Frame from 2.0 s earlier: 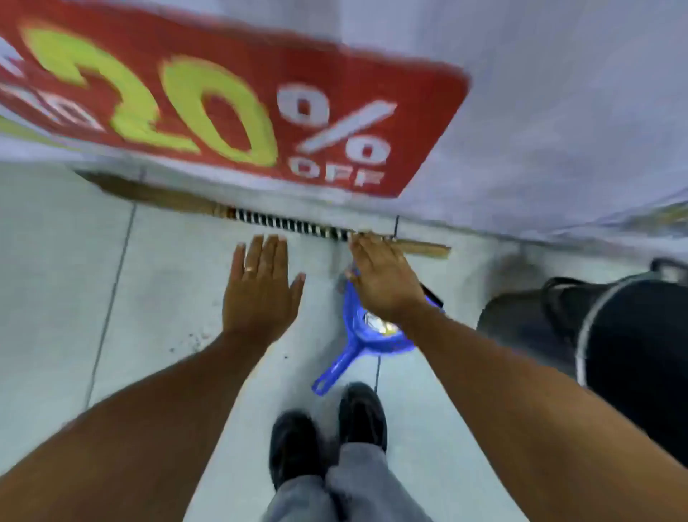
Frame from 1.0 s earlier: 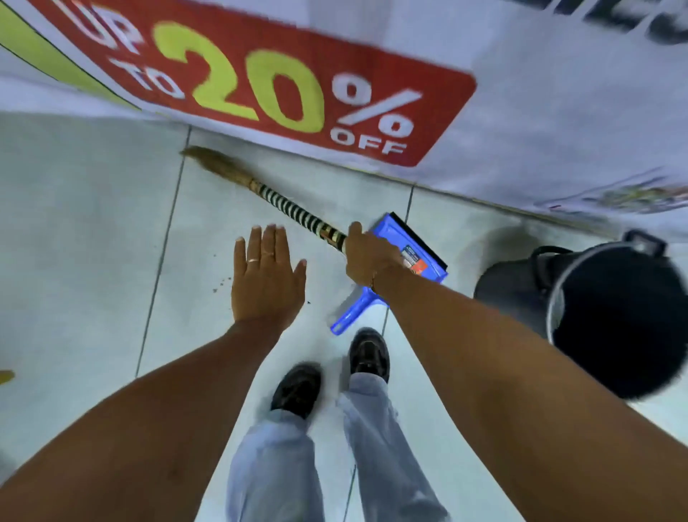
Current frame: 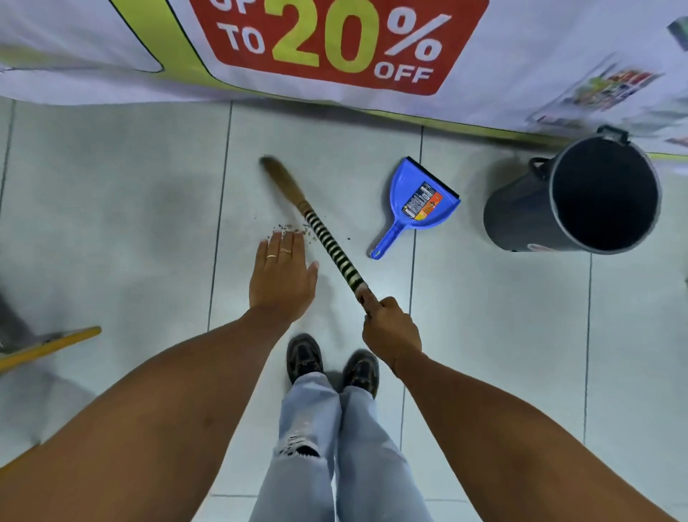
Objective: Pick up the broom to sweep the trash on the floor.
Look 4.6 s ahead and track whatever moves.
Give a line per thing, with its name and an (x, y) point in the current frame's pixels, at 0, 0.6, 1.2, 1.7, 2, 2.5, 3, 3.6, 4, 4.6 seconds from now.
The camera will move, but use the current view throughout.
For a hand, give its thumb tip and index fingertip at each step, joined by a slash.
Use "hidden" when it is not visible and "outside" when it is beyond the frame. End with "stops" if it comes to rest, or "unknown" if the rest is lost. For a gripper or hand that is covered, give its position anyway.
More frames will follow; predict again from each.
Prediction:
straw broom with striped handle: (333, 249) (334, 346) (312, 350) (232, 358) (238, 299) (319, 191) (331, 181) (335, 146) (301, 163) (377, 175)
left hand: (312, 262)/(293, 231) (298, 336)/(277, 298) (234, 342)/(214, 306) (190, 331)/(170, 293) (175, 298)/(153, 263) (278, 214)/(254, 191) (315, 215)/(287, 197) (317, 226)/(286, 211) (296, 226)/(267, 212) (338, 245)/(312, 222)
right hand: (371, 315)/(361, 284) (348, 387)/(348, 379) (319, 413)/(324, 384) (238, 393)/(242, 396) (242, 362)/(254, 338) (341, 220)/(345, 223) (378, 193)/(369, 194) (410, 179)/(386, 167) (346, 165)/(339, 167) (462, 226)/(431, 208)

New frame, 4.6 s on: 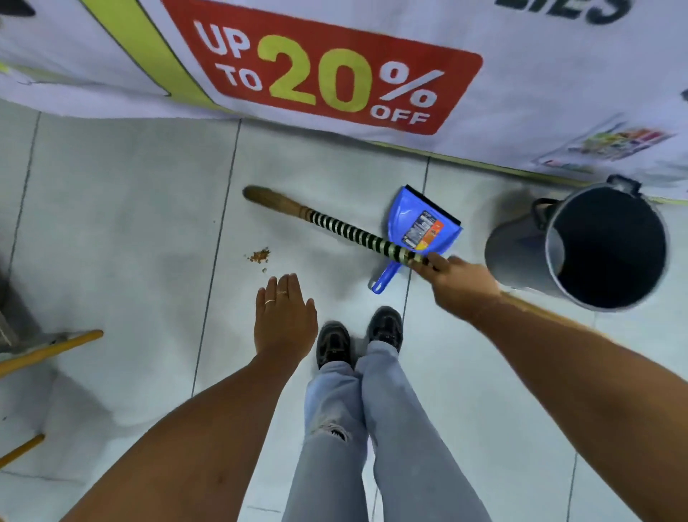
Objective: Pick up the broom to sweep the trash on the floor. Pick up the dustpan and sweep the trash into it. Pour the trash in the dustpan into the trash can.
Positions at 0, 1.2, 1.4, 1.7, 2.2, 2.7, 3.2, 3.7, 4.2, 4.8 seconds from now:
straw broom with striped handle: (353, 234) (456, 249) (440, 250) (379, 270) (302, 296) (315, 317) (320, 325) (301, 328) (342, 296) (518, 323)
blue plastic dustpan: (417, 230) (394, 242) (372, 259) (311, 272) (233, 312) (220, 302) (217, 287) (210, 293) (250, 266) (562, 255)
small pile of brown crumbs: (259, 256) (259, 256) (259, 256) (259, 256) (259, 256) (259, 256) (217, 282) (207, 289) (245, 255) (550, 248)
left hand: (308, 298)/(287, 271) (381, 275)/(370, 266) (359, 304)/(349, 298) (297, 338)/(284, 329) (199, 369)/(187, 359) (192, 343)/(179, 332) (183, 325)/(172, 310) (178, 339)/(170, 327) (226, 336)/(208, 325) (526, 262)/(518, 243)
right hand: (439, 285)/(411, 262) (451, 293)/(470, 284) (444, 297)/(454, 294) (383, 305)/(397, 297) (303, 326)/(316, 327) (321, 354)/(327, 349) (334, 363)/(337, 352) (317, 363)/(322, 349) (344, 337)/(360, 325) (534, 365)/(531, 355)

